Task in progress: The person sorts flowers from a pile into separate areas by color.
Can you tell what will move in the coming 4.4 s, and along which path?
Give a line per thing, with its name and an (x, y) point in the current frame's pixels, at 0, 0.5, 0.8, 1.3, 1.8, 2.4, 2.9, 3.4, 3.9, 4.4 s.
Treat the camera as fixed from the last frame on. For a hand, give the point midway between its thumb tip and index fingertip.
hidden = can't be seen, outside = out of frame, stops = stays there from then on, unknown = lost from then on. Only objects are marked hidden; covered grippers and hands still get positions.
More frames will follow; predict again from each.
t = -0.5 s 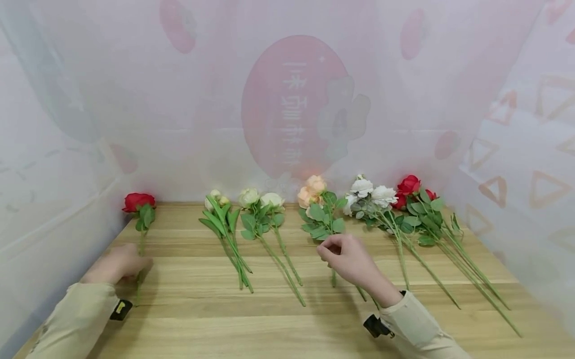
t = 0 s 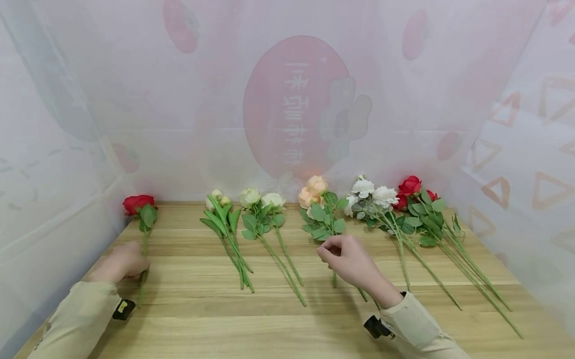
red rose with green stem: (159, 210) (173, 199) (181, 193) (207, 180) (252, 193) (292, 220) (308, 237) (340, 214) (425, 189) (441, 196)
right hand: (310, 253) (310, 253) (309, 254) (307, 257) (295, 259) (277, 269) (279, 275) (331, 259) (416, 229) (447, 229)

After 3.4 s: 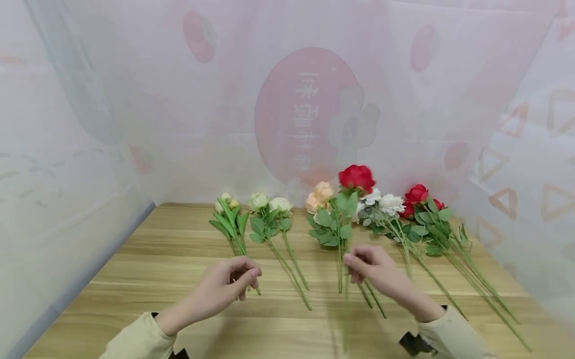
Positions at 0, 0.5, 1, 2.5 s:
red rose with green stem: (347, 219) (431, 197) (447, 204) (445, 217)
left hand: (254, 274) (230, 266) (228, 270) (228, 276)
right hand: (337, 264) (422, 236) (453, 237) (452, 249)

